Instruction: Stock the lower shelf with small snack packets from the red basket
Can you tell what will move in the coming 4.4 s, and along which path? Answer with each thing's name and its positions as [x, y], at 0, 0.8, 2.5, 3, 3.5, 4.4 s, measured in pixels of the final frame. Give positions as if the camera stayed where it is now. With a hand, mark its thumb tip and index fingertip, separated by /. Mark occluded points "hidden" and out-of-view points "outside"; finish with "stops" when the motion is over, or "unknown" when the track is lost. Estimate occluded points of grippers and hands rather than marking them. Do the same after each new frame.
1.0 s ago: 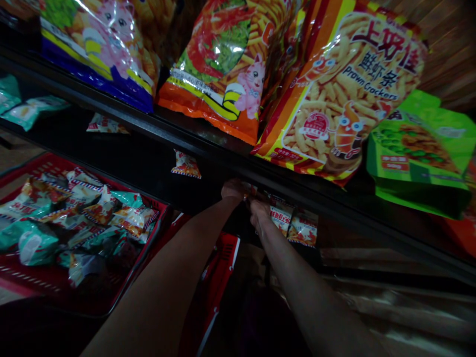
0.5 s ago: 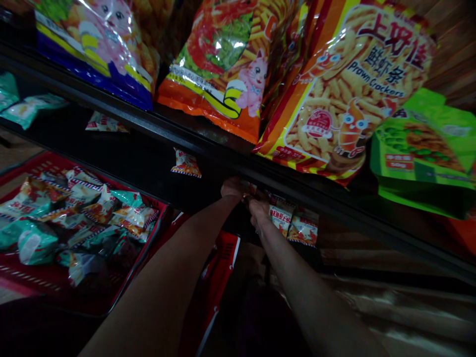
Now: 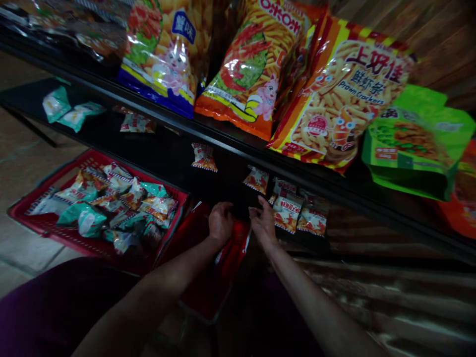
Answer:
white and orange small snack packets: [160, 209] [160, 209] hidden [174, 214] [170, 208] [191, 225]
left hand: [226, 213]/[233, 206] [163, 205]/[161, 207] unknown
right hand: [251, 207]/[258, 196] [222, 257]/[217, 250] [204, 257]/[200, 252] [206, 234]/[207, 218] [165, 215]/[175, 204] [194, 228]/[197, 224]

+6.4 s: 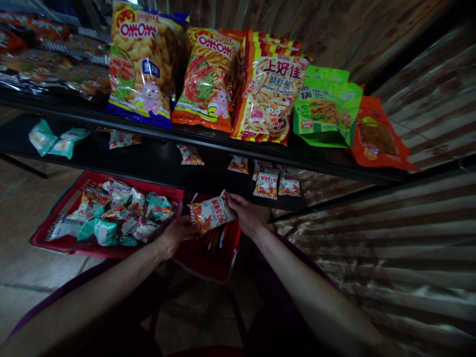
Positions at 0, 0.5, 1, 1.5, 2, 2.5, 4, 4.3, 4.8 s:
white and orange small snack packets: [211, 213] [220, 224] [226, 233] [225, 243] [206, 203] [206, 205] [221, 216] [223, 213] [218, 210]
left hand: [203, 226]/[201, 222] [211, 235]/[208, 236] [219, 260]/[217, 262] [212, 216]/[211, 220] unknown
right hand: [225, 200]/[226, 196] [227, 200]/[226, 199] [224, 207]/[221, 207] [216, 212]/[214, 209] [216, 215]/[217, 210] [212, 219]/[214, 215] [231, 199]/[227, 200] [234, 196]/[231, 198] [232, 195]/[226, 196]

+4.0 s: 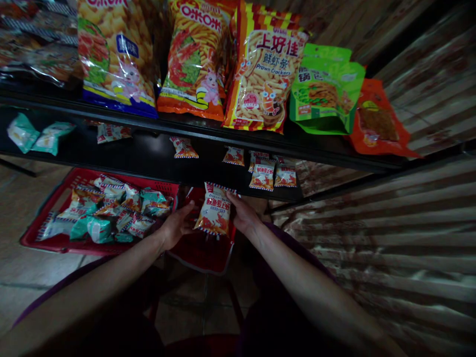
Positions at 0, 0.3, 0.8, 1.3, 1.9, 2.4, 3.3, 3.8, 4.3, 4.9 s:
white and orange small snack packets: [215, 210] [217, 207] [212, 203] [211, 196] [212, 201] [215, 197] [204, 197] [191, 199] [199, 206] [196, 207]
left hand: [196, 202]/[199, 208] [204, 217]/[199, 219] [197, 213]/[190, 215] [192, 207]/[190, 209] [201, 218]/[198, 218] [198, 213]/[197, 206] [193, 199]/[188, 198] [180, 193]/[187, 192] [183, 193]/[182, 195] [178, 192]/[176, 198]
right hand: [225, 192]/[221, 193] [229, 189]/[226, 191] [226, 188]/[221, 189] [215, 201]/[219, 189] [217, 199]/[219, 191] [218, 199]/[223, 186] [211, 208]/[211, 195] [204, 226]/[204, 204] [211, 220]/[209, 213] [212, 223]/[209, 214]

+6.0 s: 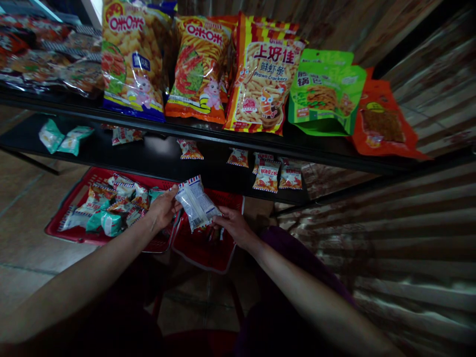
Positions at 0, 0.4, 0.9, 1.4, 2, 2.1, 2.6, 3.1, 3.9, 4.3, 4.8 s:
white and orange small snack packets: [196, 203] [196, 204] [209, 209] [214, 201] [218, 202] [217, 204] [210, 206] [206, 210] [214, 193] [210, 194] [214, 197]
left hand: [177, 188]/[179, 190] [178, 186]/[179, 190] [197, 192]/[199, 197] [206, 216]/[203, 218] [205, 207]/[204, 209] [209, 213]/[203, 215] [205, 218]/[200, 222] [205, 207]/[201, 211] [202, 202]/[201, 201] [207, 208]/[205, 207] [209, 207]/[207, 207]
right hand: [212, 218]/[208, 215] [214, 214]/[213, 212] [217, 203]/[217, 202] [224, 197]/[223, 198] [224, 194]/[219, 194] [222, 195]/[216, 195] [218, 196]/[217, 192] [213, 203]/[213, 192] [220, 201]/[218, 195] [217, 207]/[216, 200] [219, 210]/[218, 205]

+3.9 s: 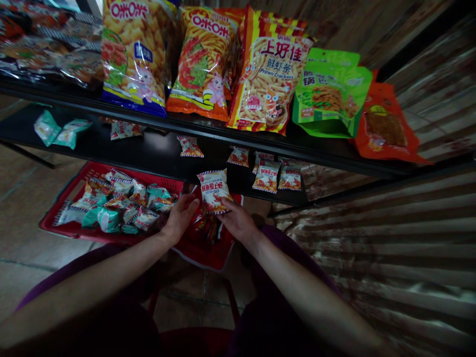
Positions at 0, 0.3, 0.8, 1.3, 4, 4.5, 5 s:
white and orange small snack packets: [214, 191] [210, 193] [214, 195] [229, 192] [243, 167] stops
left hand: [202, 200]/[200, 199] [207, 206]/[205, 205] [209, 206]/[207, 205] [220, 205]/[218, 203] [238, 166]/[228, 158] [240, 163]/[235, 157] [240, 163]/[235, 159]
right hand: [221, 199]/[219, 194] [217, 205]/[217, 199] [219, 209]/[218, 204] [226, 207]/[228, 204] [245, 170]/[251, 165] unknown

